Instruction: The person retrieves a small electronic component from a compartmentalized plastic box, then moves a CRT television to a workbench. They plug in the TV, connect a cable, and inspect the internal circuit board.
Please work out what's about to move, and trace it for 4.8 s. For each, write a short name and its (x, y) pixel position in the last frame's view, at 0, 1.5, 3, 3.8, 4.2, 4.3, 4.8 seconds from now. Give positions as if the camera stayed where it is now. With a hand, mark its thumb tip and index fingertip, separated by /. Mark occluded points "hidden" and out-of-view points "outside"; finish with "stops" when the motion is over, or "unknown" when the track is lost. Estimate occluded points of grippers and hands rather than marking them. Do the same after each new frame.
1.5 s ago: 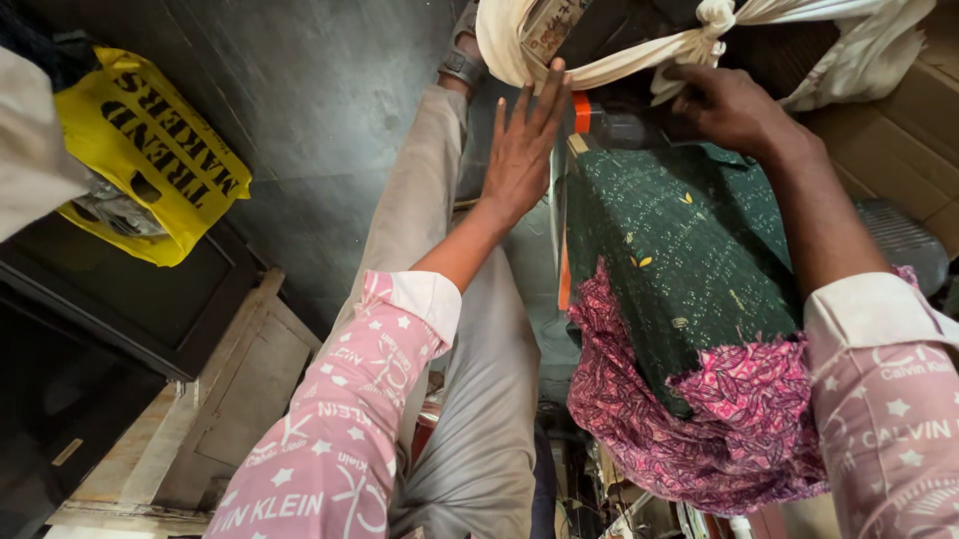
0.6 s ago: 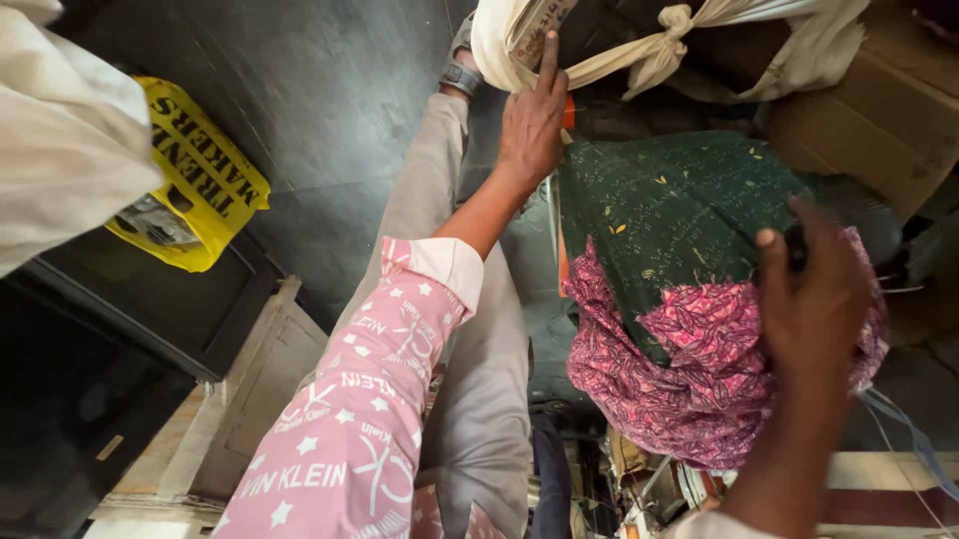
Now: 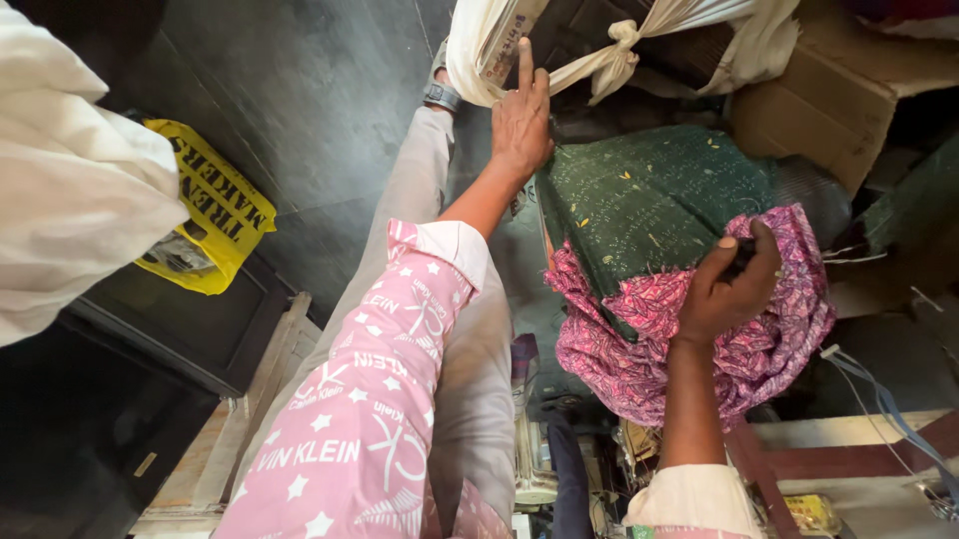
left hand: (538, 118)/(545, 69) (454, 236)/(452, 211) (450, 414)/(443, 387) (710, 457)/(705, 406) unknown
right hand: (735, 237)/(760, 223) (734, 218)/(761, 203) outside outside outside outside unknown

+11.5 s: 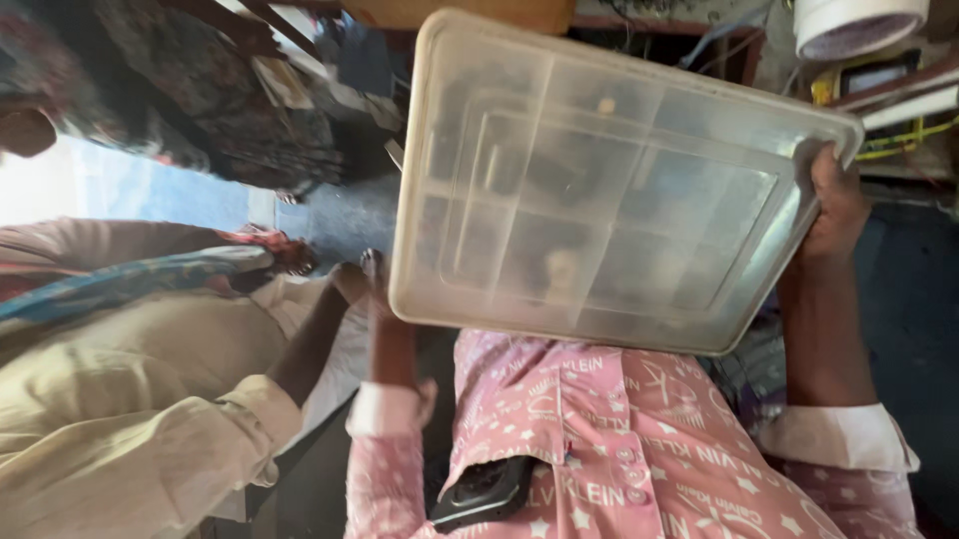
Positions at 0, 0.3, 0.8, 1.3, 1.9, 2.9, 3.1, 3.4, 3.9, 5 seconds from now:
clear plastic compartment box: (599, 202) (605, 220) (621, 234) (626, 229) (619, 189) (627, 256) (621, 252) (617, 255) (609, 259) (631, 242)
translucent plastic lid: (607, 187) (612, 214) (627, 231) (638, 229) (642, 431) (555, 400) (554, 397) (546, 401) (542, 405) (569, 392)
left hand: (392, 273)/(446, 221) (409, 95)/(453, 83) (419, 127)/(461, 121) (434, 163)/(463, 151) (441, 188)/(460, 171) (478, 192)/(515, 180) (476, 194)/(515, 179) (477, 187)/(515, 174) (482, 187)/(516, 162) (530, 193)/(542, 130)
right hand: (830, 157)/(799, 137) (814, 157)/(791, 146) (830, 170)/(823, 138) (838, 179)/(833, 148) outside (768, 510)/(716, 463) (800, 405)/(792, 384) (840, 359)/(852, 351) (700, 377)/(727, 348) (596, 292)/(592, 270)

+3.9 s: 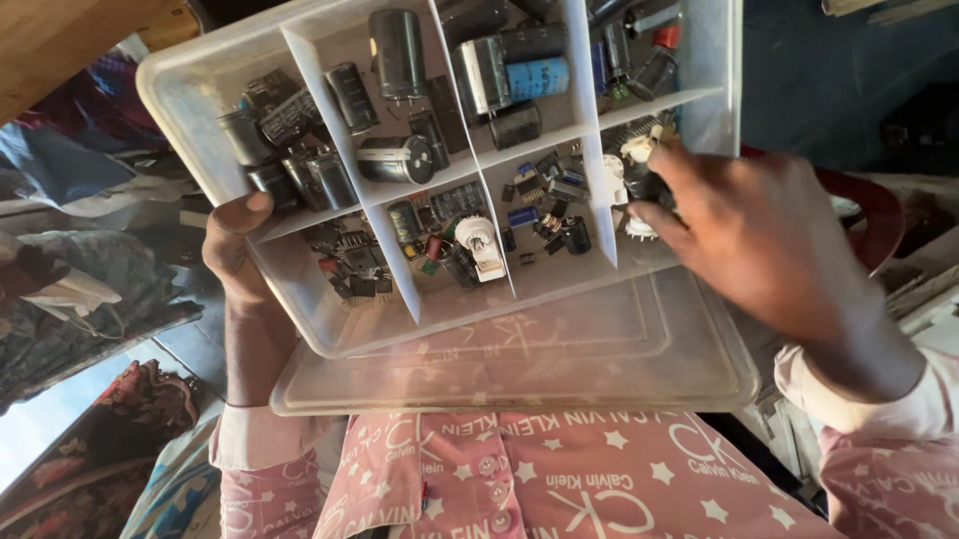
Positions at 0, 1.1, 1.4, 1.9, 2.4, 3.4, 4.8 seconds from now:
clear plastic compartment box: (477, 162) (481, 125) (483, 103) (473, 84) (490, 68) (528, 123) (564, 118)
translucent plastic lid: (524, 364) (540, 331) (549, 314) (560, 309) (584, 286) (540, 306) (633, 261)
small red electronic component: hidden hidden hidden (418, 201) (479, 131) outside outside
left hand: (262, 197)/(286, 131) (329, 157)/(286, 68) (332, 145)/(286, 56) (310, 174)/(280, 92) (321, 184)/(308, 109) (355, 167)/(373, 125) (388, 76)/(403, 49)
right hand: (653, 214)/(659, 163) (488, 210)/(467, 189) (394, 265)/(395, 235) (423, 211)/(398, 200) (495, 150)/(469, 130) outside outside

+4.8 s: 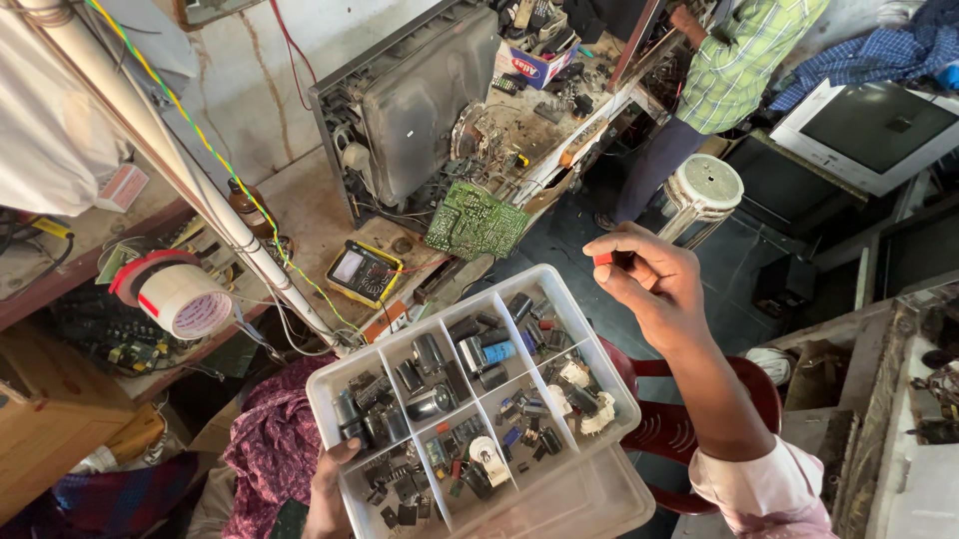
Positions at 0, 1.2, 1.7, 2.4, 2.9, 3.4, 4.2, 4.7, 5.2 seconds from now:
clear plastic compartment box: (472, 404) (480, 403) (466, 394) (307, 478) outside outside hidden hidden hidden
translucent plastic lid: (577, 502) outside outside (411, 426) outside outside hidden hidden hidden
small red electronic component: (604, 259) (534, 345) hidden hidden hidden hidden hidden hidden hidden
left hand: (333, 423)/(349, 398) (353, 454)/(357, 431) (353, 486)/(346, 437) outside outside outside outside unknown
right hand: (602, 273)/(592, 254) (538, 357)/(519, 343) (617, 439)/(575, 448) (428, 307)/(415, 296) (348, 417)/(342, 418) (305, 457)/(286, 405) unknown

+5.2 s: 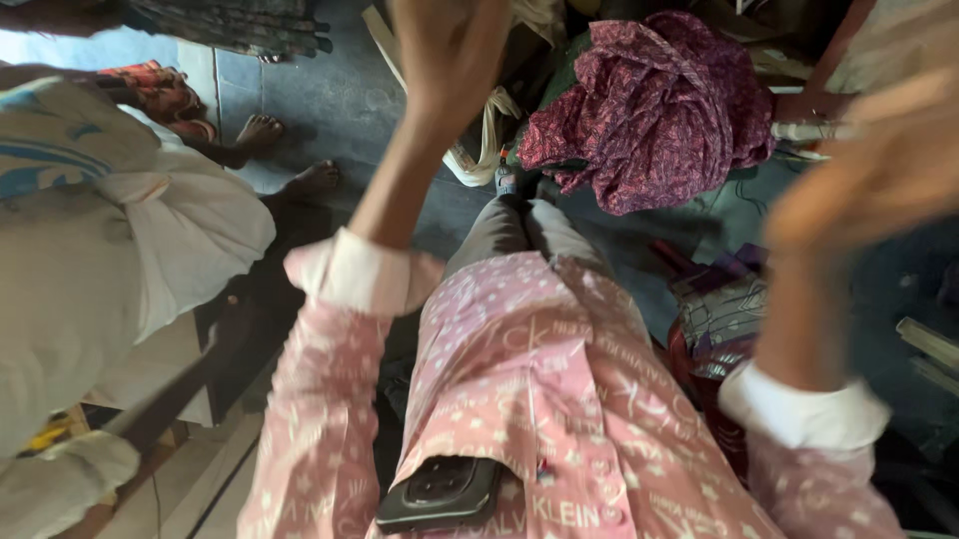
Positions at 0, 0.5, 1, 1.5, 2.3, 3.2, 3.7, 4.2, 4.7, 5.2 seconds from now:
CRT television: (502, 82) (502, 82) (502, 82) (502, 82) (502, 82) (464, 93) (470, 95) (425, 99) (385, 187) (424, 256)
white wrapping cloth: (487, 127) (487, 127) (489, 104) (487, 119) (412, 136) stops

